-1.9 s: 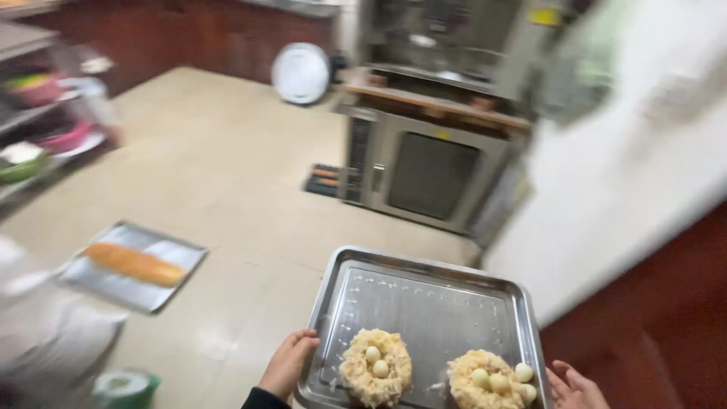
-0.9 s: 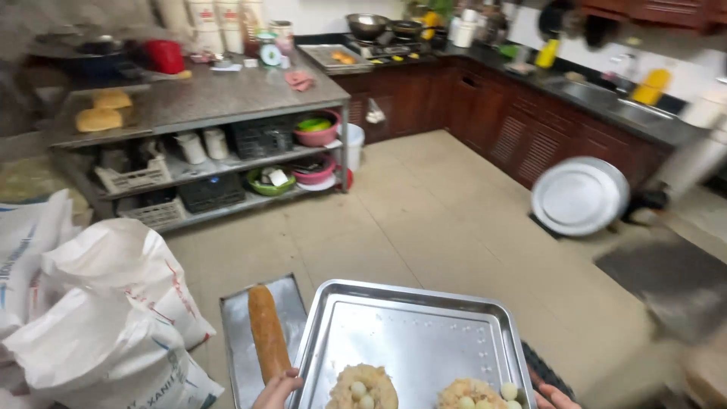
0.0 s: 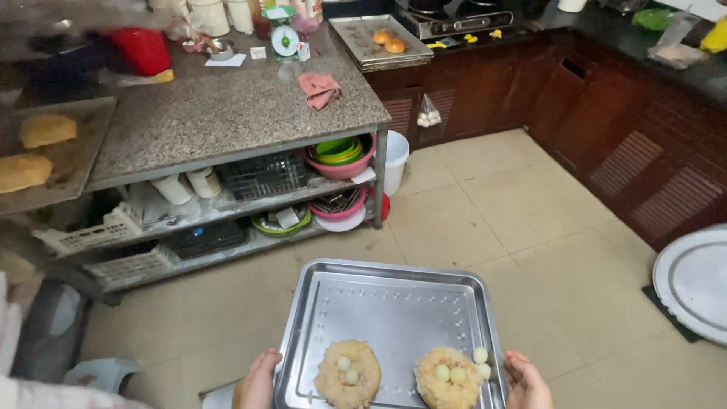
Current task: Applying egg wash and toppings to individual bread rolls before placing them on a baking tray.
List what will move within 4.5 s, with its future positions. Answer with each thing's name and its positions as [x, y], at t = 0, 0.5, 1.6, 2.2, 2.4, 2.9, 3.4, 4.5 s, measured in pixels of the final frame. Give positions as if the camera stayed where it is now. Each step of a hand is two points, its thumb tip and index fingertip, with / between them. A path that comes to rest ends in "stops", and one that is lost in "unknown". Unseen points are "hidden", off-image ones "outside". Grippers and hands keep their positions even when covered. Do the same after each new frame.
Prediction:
steel tray with two topped buns: [390, 339] [368, 191] [341, 110] [336, 105] [336, 105] [340, 93] [333, 97] [333, 97]
round hollowed bread roll: [395, 45] [395, 45] [395, 45] [395, 45] [395, 45] [395, 45] [395, 45] [388, 17]
left hand: [277, 359]/[275, 354] [294, 215]/[298, 217] [293, 125]/[285, 125] [327, 107]/[326, 109] [321, 101]/[322, 105] [318, 84]/[319, 87] [386, 51]/[375, 51] [378, 12]/[382, 17]
right hand: [516, 361]/[511, 356] [441, 173]/[436, 176] [364, 78]/[366, 74] [327, 84]/[324, 87] [328, 91]/[327, 92] [365, 73]/[364, 68] [472, 109]/[471, 112] [392, 39]/[391, 40]

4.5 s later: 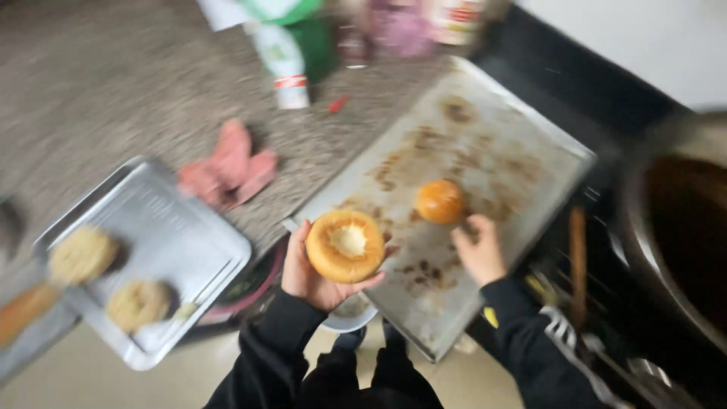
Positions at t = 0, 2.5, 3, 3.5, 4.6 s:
round hollowed bread roll: [345, 244] hidden [35, 135] hidden hidden
round hollowed bread roll: [441, 201] outside [76, 147] hidden hidden
right hand: [455, 228]/[471, 218] outside/[6, 157] [76, 160]/[83, 151] [83, 113]/[100, 112] outside

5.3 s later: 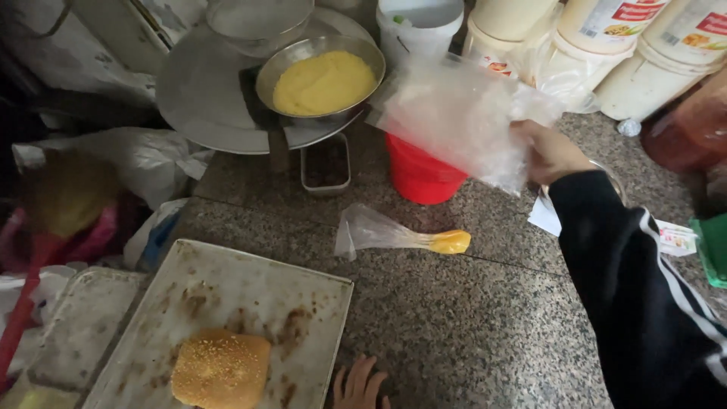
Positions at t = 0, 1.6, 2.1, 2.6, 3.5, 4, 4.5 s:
flat clear plastic bag: [463, 119] [98, 70] [179, 104] [202, 107] hidden hidden hidden
red plastic bucket: [426, 170] [426, 170] [426, 170] [426, 170] [525, 209] [552, 337] [539, 405]
round red lid: hidden [445, 134] [445, 134] [445, 134] [536, 196] [559, 334] [529, 388]
left hand: [387, 387]/[386, 372] [100, 109]/[102, 123] [160, 132]/[141, 117] [402, 150]/[364, 146] [494, 220]/[472, 230] [505, 345]/[503, 341] outside

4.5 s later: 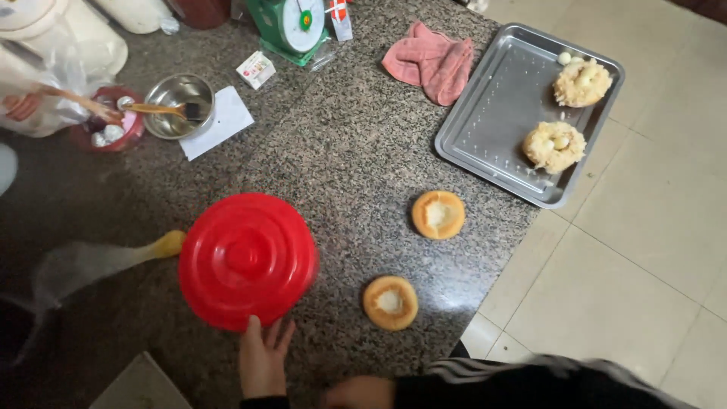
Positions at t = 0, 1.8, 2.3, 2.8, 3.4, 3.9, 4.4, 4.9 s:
round hollowed bread roll: [390, 302] [390, 302] [390, 302] [412, 300] outside outside outside outside
red plastic bucket: [250, 264] [322, 359] stops
round red lid: [245, 260] [387, 199] [336, 201] stops
yellow plastic spatula: hidden [325, 357] [325, 357] [325, 357] [325, 357] [325, 342] [343, 309] [341, 356]
left hand: [249, 318]/[252, 305] outside outside outside outside outside outside outside
right hand: outside [392, 189]/[380, 190] [385, 243]/[381, 238] [416, 292]/[414, 271] outside [336, 383]/[347, 368] [369, 298]/[356, 277] [352, 351]/[349, 336]

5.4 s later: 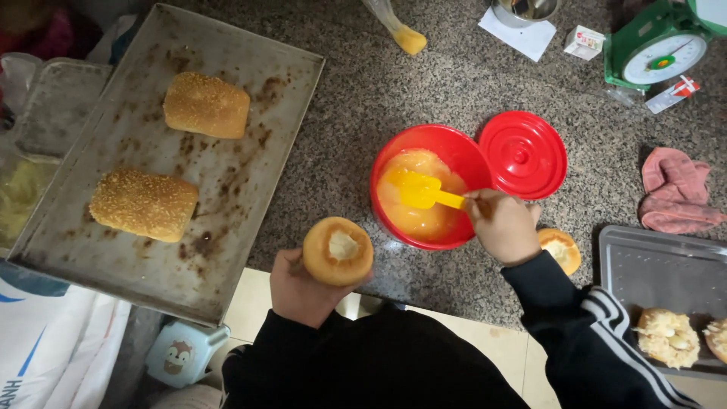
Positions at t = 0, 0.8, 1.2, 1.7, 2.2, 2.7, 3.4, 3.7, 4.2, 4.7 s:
round hollowed bread roll: [337, 251] [336, 255] [335, 262] [340, 262] [355, 253] [381, 204] [426, 191] [424, 189] [441, 186] [430, 189]
yellow plastic spatula: [432, 194] [424, 191] [404, 193] [414, 191] [432, 206] [475, 189] [475, 210] [474, 212] [473, 221] [461, 221]
left hand: [304, 243]/[340, 230] [300, 252]/[333, 238] [301, 264]/[327, 251] [307, 263]/[332, 245] [319, 244]/[350, 232] [346, 174]/[381, 178] [429, 169]/[387, 166] [435, 179]/[382, 168] [464, 213]/[405, 155] [427, 227]/[435, 156]
right hand: [465, 203]/[465, 203] [451, 172]/[458, 176] [420, 182]/[421, 187] [447, 183]/[446, 184] [468, 211]/[463, 208] [499, 231]/[499, 218] [495, 242]/[504, 225] [493, 243]/[503, 227] [486, 247]/[497, 231] [479, 253]/[485, 240]

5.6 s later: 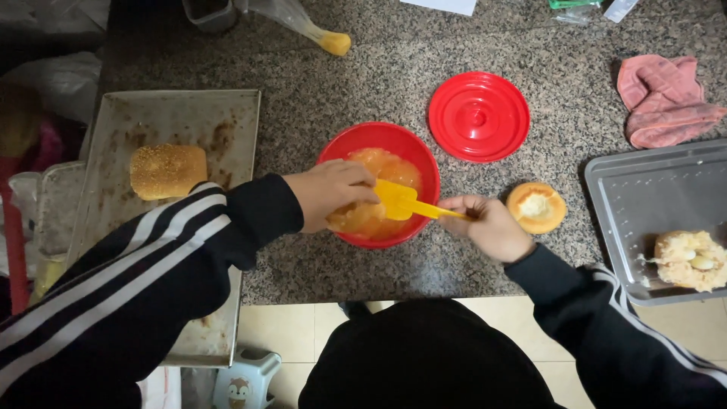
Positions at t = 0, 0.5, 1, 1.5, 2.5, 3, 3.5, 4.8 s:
round hollowed bread roll: [354, 210] [328, 180] [340, 194] [295, 194] [314, 231] [339, 222] [348, 204] [333, 201]
yellow plastic spatula: [413, 206] [419, 183] [415, 160] [410, 194] [418, 195] [425, 192] [417, 203] [421, 182]
left hand: [328, 223]/[374, 201] [300, 170]/[336, 158] [303, 174]/[342, 163] [252, 176]/[300, 174] [275, 214]/[315, 213] [302, 210]/[333, 198] [326, 195]/[335, 166] [295, 188]/[330, 173]
right hand: [437, 226]/[437, 209] [442, 213]/[444, 199] [435, 196]/[442, 174] [458, 214]/[443, 205] [462, 225]/[444, 214] [452, 238]/[441, 224] [460, 228]/[448, 218] [447, 233]/[439, 212]

